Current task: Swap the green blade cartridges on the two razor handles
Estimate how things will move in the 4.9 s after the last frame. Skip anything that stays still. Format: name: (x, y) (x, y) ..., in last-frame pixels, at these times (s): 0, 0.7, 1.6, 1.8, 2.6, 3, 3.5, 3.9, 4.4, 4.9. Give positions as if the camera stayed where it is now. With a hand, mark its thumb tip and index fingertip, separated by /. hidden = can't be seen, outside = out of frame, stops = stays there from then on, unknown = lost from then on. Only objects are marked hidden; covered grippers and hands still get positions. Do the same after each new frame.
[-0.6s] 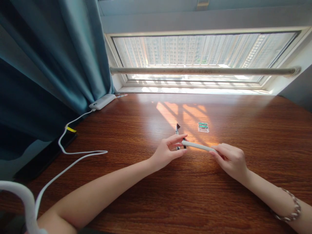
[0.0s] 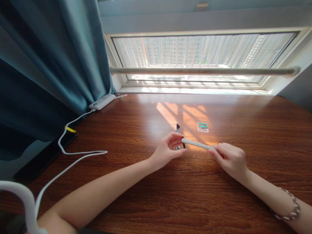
white razor handle: (199, 145) (200, 144) (207, 148) (210, 149) stops
green blade cartridge: (184, 144) (183, 146) (196, 150) (203, 152) (215, 143) (217, 138) (216, 136) (220, 132) (213, 144) (213, 143)
green blade cartridge: (203, 124) (203, 124) (203, 124) (203, 124) (203, 124) (203, 124) (203, 133) (205, 131) (201, 142) (202, 142)
clear plastic cartridge case: (203, 127) (203, 127) (203, 127) (203, 127) (203, 127) (203, 127) (207, 135) (210, 131) (205, 143) (207, 142)
left hand: (187, 153)/(184, 140) (187, 155)/(185, 140) (198, 160)/(200, 142) (210, 163)/(209, 145) (220, 147)/(221, 147) (199, 125)/(211, 120) (200, 139)/(206, 130) (207, 138)/(208, 129) (205, 152)/(203, 137) (205, 152)/(203, 136)
right hand: (212, 151)/(211, 151) (212, 151)/(211, 151) (208, 154)/(206, 146) (208, 164)/(205, 148) (216, 151)/(214, 143) (217, 143)/(219, 136) (217, 143)/(216, 133) (222, 138)/(220, 128) (217, 152)/(212, 139) (216, 151)/(211, 137)

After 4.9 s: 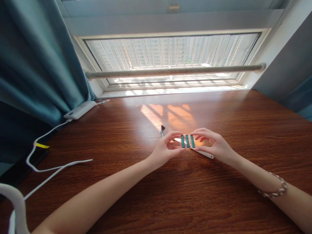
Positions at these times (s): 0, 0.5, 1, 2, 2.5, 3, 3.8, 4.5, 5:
green blade cartridge: (193, 141) (195, 146) (197, 163) (187, 163) (191, 169) (188, 166) (194, 148) (206, 130) (205, 130)
green blade cartridge: (183, 141) (185, 145) (188, 153) (186, 149) (190, 155) (187, 158) (190, 161) stops
clear plastic cartridge case: (188, 141) (190, 146) (192, 158) (186, 156) (190, 163) (188, 160) (189, 147) (202, 128) (202, 129)
left hand: (185, 151)/(183, 136) (187, 154)/(188, 137) (190, 162)/(196, 146) (183, 146)/(193, 147) (188, 154)/(198, 153) (187, 151)/(198, 152) (187, 152)/(188, 137) (190, 166)/(198, 161) (179, 149)/(189, 144)
right hand: (196, 149)/(191, 135) (197, 147)/(192, 140) (196, 156)/(192, 156) (196, 148)/(192, 148) (193, 153)/(192, 155) (191, 158)/(193, 160) (193, 154)/(193, 139) (203, 132)/(206, 122) (191, 162)/(187, 160)

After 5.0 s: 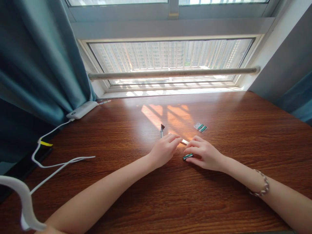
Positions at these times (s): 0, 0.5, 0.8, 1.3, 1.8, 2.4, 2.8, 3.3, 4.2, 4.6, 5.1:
white razor handle: (187, 143) (187, 144) (180, 144) (173, 147) (165, 154) (166, 158) (168, 157) (169, 158) (166, 159) stops
green blade cartridge: (188, 157) (190, 161) (189, 159) (193, 139) (193, 138) (183, 136) (182, 138) (178, 147) (178, 140) (178, 141) (179, 138)
left hand: (178, 146)/(187, 141) (180, 145)/(185, 143) (177, 142)/(179, 144) (174, 136)/(177, 134) (178, 137)/(177, 134) (178, 135)/(183, 140) (179, 138)/(185, 137) (180, 139)/(184, 141) (183, 144)/(186, 148) (182, 141)/(188, 145) (180, 138)/(185, 143)
right hand: (189, 158)/(186, 156) (188, 163)/(187, 163) (189, 158)/(186, 159) (193, 140)/(192, 138) (191, 141)/(192, 130) (183, 139)/(186, 129) (182, 142)/(184, 130) (179, 148)/(180, 136) (181, 147)/(179, 138) (180, 149)/(179, 137) (181, 146)/(180, 133)

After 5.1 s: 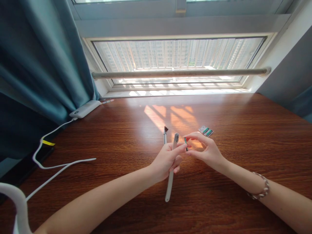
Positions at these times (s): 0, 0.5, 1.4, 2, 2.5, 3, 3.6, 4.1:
white razor handle: (172, 168) (179, 161) (178, 163) (178, 166) (176, 165) (174, 163) (175, 162) (177, 163)
green blade cartridge: (186, 144) (192, 136) (190, 136) (191, 137) stops
right hand: (187, 152)/(186, 138) (196, 136)/(187, 137) (195, 138)/(187, 136) (196, 139)/(188, 138) (194, 140)/(190, 138) (194, 141)/(189, 136) (198, 138)/(190, 135) (197, 140)/(190, 136)

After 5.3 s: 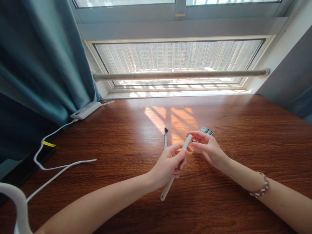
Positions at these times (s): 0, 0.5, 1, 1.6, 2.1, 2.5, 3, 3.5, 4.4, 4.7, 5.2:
right hand: (191, 144)/(190, 134) (192, 143)/(190, 134) (193, 140)/(193, 132) (194, 140)/(194, 131) (198, 137)/(190, 133) (198, 137)/(189, 134) (198, 136)/(188, 132) (195, 138)/(192, 133) stops

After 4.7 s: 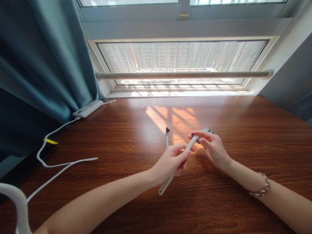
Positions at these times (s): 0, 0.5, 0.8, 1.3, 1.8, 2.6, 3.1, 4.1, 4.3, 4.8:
white razor handle: (178, 165) (178, 166) (175, 163) (174, 164) (174, 161) (176, 165) (177, 167) (172, 158) (170, 158) (171, 160)
green blade cartridge: (196, 138) (195, 138) (195, 141) (191, 144) (187, 148) (190, 148) (191, 148) (194, 141) (193, 140) (191, 142)
left hand: (192, 149)/(195, 153) (193, 150)/(196, 154) (189, 146)/(194, 149) (189, 146)/(189, 150) (188, 147)/(189, 153) (186, 143)/(186, 159) (186, 143)/(189, 159) (186, 140)/(183, 155) (186, 140)/(183, 154) (184, 137)/(188, 149)
right hand: (198, 139)/(193, 133) (198, 139)/(193, 134) (197, 141)/(193, 136) (191, 152)/(188, 139) (189, 154)/(185, 144) (192, 152)/(188, 144) (192, 151)/(189, 146) (192, 145)/(191, 142) stops

